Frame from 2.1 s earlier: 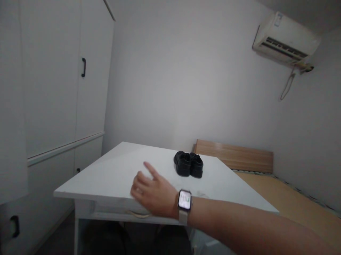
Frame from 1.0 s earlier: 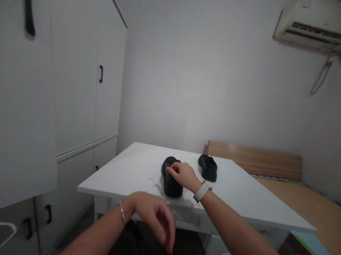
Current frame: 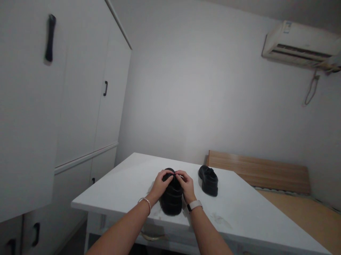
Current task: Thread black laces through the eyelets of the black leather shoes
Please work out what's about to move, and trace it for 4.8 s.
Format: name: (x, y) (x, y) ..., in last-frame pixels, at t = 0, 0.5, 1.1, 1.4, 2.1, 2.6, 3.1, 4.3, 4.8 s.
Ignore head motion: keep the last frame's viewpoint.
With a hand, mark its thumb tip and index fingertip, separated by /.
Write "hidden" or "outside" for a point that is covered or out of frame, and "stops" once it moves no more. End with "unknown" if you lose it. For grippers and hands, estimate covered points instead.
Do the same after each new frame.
left hand: (173, 175)/(173, 174) (173, 175)/(173, 175) (167, 171)/(170, 172) (167, 173)/(169, 171) (167, 172)/(169, 173) (151, 165)/(163, 168) (166, 172)/(168, 173) (168, 172)/(168, 173) (171, 171)/(167, 173)
right hand: (177, 174)/(176, 171) (182, 169)/(181, 169) (178, 174)/(177, 172) (180, 174)/(179, 172) (180, 174)/(178, 172) (192, 172)/(188, 171) (180, 174)/(178, 173) (179, 173)/(178, 172) (178, 169)/(177, 173)

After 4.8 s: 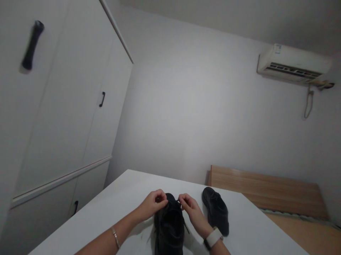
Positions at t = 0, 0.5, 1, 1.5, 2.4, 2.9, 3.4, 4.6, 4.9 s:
black shoelace: (174, 207) (173, 201) (173, 200) (173, 198) (174, 196) (172, 202) (172, 201) (173, 196) (173, 195)
left hand: (170, 202)/(166, 204) (168, 204)/(163, 207) (167, 201)/(163, 206) (166, 202)/(163, 206) (158, 185)/(158, 205) (166, 204)/(163, 207) (164, 203)/(162, 205) (162, 188)/(161, 198) (161, 186)/(160, 194)
right hand: (179, 199)/(179, 203) (181, 203)/(181, 205) (183, 202)/(182, 206) (184, 202)/(183, 206) (196, 190)/(191, 202) (180, 202)/(181, 208) (180, 201)/(180, 206) (186, 193)/(184, 201) (187, 192)/(186, 200)

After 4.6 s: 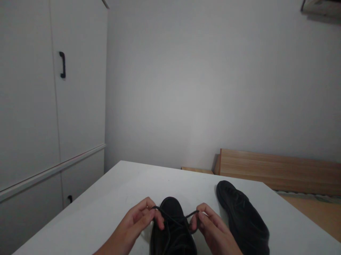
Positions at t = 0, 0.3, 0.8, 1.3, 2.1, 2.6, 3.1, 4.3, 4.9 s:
black shoelace: (177, 220) (177, 220) (181, 228) (176, 224) (175, 224) (175, 223) (175, 223) (176, 220) (176, 219)
left hand: (156, 209)/(156, 221) (155, 205)/(154, 216) (150, 219)/outside (164, 225)/(159, 229) (160, 223)/(157, 229) (158, 217)/(155, 224) (160, 217)/(156, 223) (159, 212)/(154, 219) (159, 220)/(157, 211)
right hand: (201, 211)/(197, 221) (202, 209)/(200, 218) (213, 208)/(203, 223) (188, 225)/(188, 226) (189, 221)/(190, 228) (192, 220)/(192, 229) (191, 220)/(191, 227) (197, 213)/(194, 213) (193, 220)/(190, 212)

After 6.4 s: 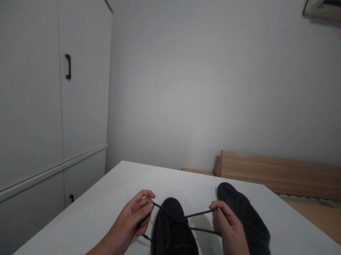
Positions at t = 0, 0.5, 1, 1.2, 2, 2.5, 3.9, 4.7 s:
left hand: (155, 200)/(156, 199) (153, 201)/(154, 205) (153, 202)/(153, 207) (152, 203)/(153, 208) (153, 203)/(153, 208) (152, 202)/(152, 210) (146, 200)/(151, 245) (164, 220)/(163, 224)
right hand: (213, 207)/(210, 209) (217, 209)/(215, 209) (221, 208)/(216, 209) (221, 208)/(216, 209) (219, 209)/(216, 209) (219, 211)/(217, 211) unknown

